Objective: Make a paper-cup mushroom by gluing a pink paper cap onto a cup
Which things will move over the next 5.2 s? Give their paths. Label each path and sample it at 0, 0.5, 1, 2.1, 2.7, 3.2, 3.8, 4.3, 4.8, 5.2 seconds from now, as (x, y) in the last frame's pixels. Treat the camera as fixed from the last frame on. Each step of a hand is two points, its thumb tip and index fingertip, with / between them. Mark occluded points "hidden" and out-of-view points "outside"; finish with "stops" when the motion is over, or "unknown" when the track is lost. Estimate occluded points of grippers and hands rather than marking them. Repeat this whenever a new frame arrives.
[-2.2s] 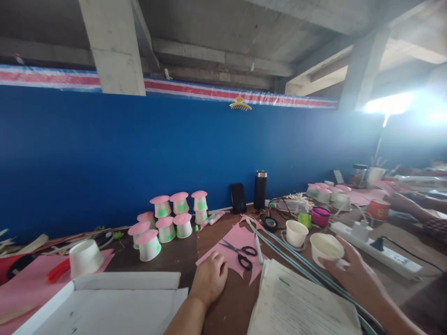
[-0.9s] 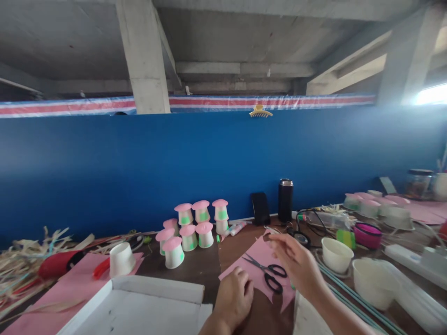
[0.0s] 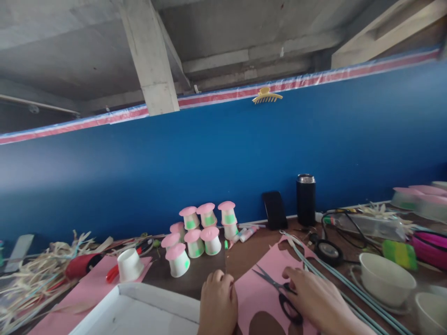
black-handled scissors: (282, 291) (279, 289) (315, 254) (318, 273) stops
white and green marker: (306, 269) (306, 269) (306, 269) (306, 294) (292, 277) hidden (240, 303) (255, 317) (260, 323) (243, 314)
left hand: (229, 285)/(234, 289) (233, 293)/(238, 292) (233, 296)/(238, 294) (234, 293)/(240, 294) (234, 293)/(238, 294) (236, 295)/(242, 296) (249, 300)/(251, 299) (225, 269)/(232, 262) (148, 257)/(143, 251) (124, 259)/(115, 257)
right hand: (292, 287)/(284, 281) (298, 300)/(286, 289) (323, 265)/(318, 257) (303, 276)/(307, 271) (292, 245)/(288, 246) (289, 246)/(290, 238) (263, 279)/(259, 279) (263, 283)/(258, 279) (262, 282)/(256, 279) (261, 280)/(256, 280)

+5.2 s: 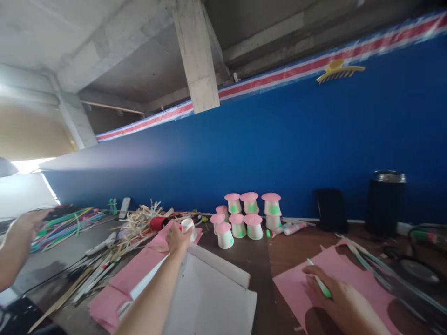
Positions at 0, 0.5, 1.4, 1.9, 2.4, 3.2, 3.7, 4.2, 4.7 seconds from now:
white and green marker: (319, 280) (318, 280) (321, 275) (324, 269) (321, 271) (338, 267) (342, 267) (320, 272) (313, 270)
white paper cup: (188, 228) (189, 230) (195, 218) (278, 251) (284, 261) (257, 238) (302, 296) (305, 305) (271, 271)
white paper cup: hidden hidden hidden hidden hidden (301, 249) (301, 243) (284, 252) (255, 237)
left hand: (186, 225)/(180, 222) (189, 224)/(183, 222) (195, 210)/(189, 210) (267, 242)/(260, 236) (275, 256)/(267, 245) (249, 242)/(239, 231) (291, 284)/(290, 266) (311, 311)/(299, 279) (276, 263)/(268, 254)
right hand: (312, 274)/(305, 273) (311, 278)/(304, 276) (314, 274)/(304, 268) (312, 269)/(310, 262) (310, 277)/(308, 265) (321, 255)/(318, 255) (322, 257)/(323, 253) (304, 264)/(302, 264) (299, 262)/(300, 263)

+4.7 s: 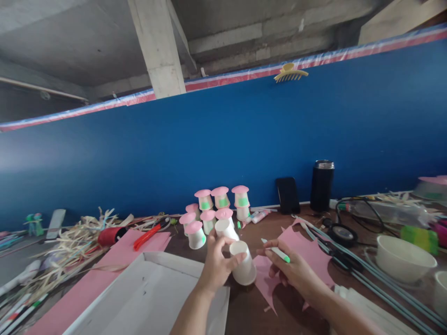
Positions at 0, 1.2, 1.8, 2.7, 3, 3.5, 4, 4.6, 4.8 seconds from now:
white and green marker: (277, 251) (274, 247) (296, 240) (297, 241) (296, 241) (295, 243) (293, 245) (290, 255) (290, 255)
white paper cup: (242, 262) (257, 256) (253, 255) (261, 260) (261, 261) (262, 261) stops
left hand: (246, 253)/(238, 245) (265, 263)/(250, 241) (255, 255)/(246, 246) (261, 263)/(251, 239) (260, 265)/(251, 241) (243, 251)/(242, 238) (259, 263)/(255, 242) (262, 264)/(257, 244) (263, 264)/(259, 244)
right hand: (266, 247)/(266, 248) (262, 265)/(264, 242) (284, 239)/(284, 232) (286, 239)/(283, 233) (285, 239)/(282, 234) (284, 241)/(282, 236) (282, 241)/(280, 239) (282, 253)/(284, 249) unknown

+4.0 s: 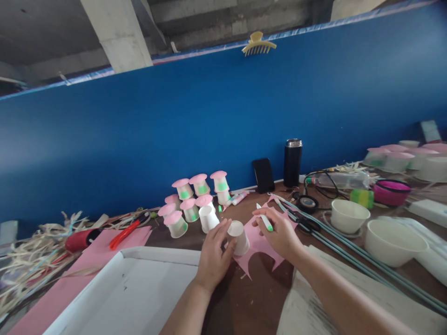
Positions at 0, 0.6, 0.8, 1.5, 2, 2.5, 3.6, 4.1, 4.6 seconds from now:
white and green marker: (265, 219) (263, 228) (264, 228) (264, 228) (265, 229) (265, 219) (262, 227) (262, 231) (263, 232)
left hand: (235, 239)/(231, 222) (237, 240)/(234, 223) (238, 240)/(235, 223) (239, 241)/(237, 226) (238, 239)/(237, 227) (230, 231)/(237, 226) (240, 238)/(239, 227) stops
right hand: (255, 217)/(254, 216) (256, 228)/(258, 224) unknown

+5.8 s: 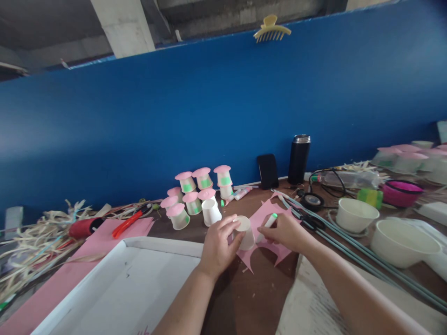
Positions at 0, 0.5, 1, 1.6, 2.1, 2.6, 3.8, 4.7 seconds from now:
white and green marker: (269, 223) (270, 221) (270, 221) (269, 220) (277, 212) (272, 223) (264, 229) (265, 227)
right hand: (258, 228)/(264, 235) (260, 226)/(265, 232) (260, 226)/(263, 228) (259, 225)/(262, 227) (263, 209)/(267, 214) (257, 225)/(264, 233) (252, 237)/(253, 241) (255, 235)/(255, 238)

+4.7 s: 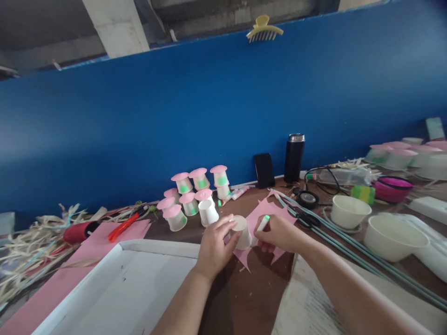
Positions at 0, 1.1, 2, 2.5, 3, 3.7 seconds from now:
white and green marker: (261, 226) (264, 222) (263, 224) (262, 226) (266, 223) (268, 219)
right hand: (251, 234)/(252, 237) (258, 229)/(256, 228) (251, 231)/(254, 235) (250, 233)/(252, 236) (254, 229)/(255, 232) (258, 221)/(258, 223)

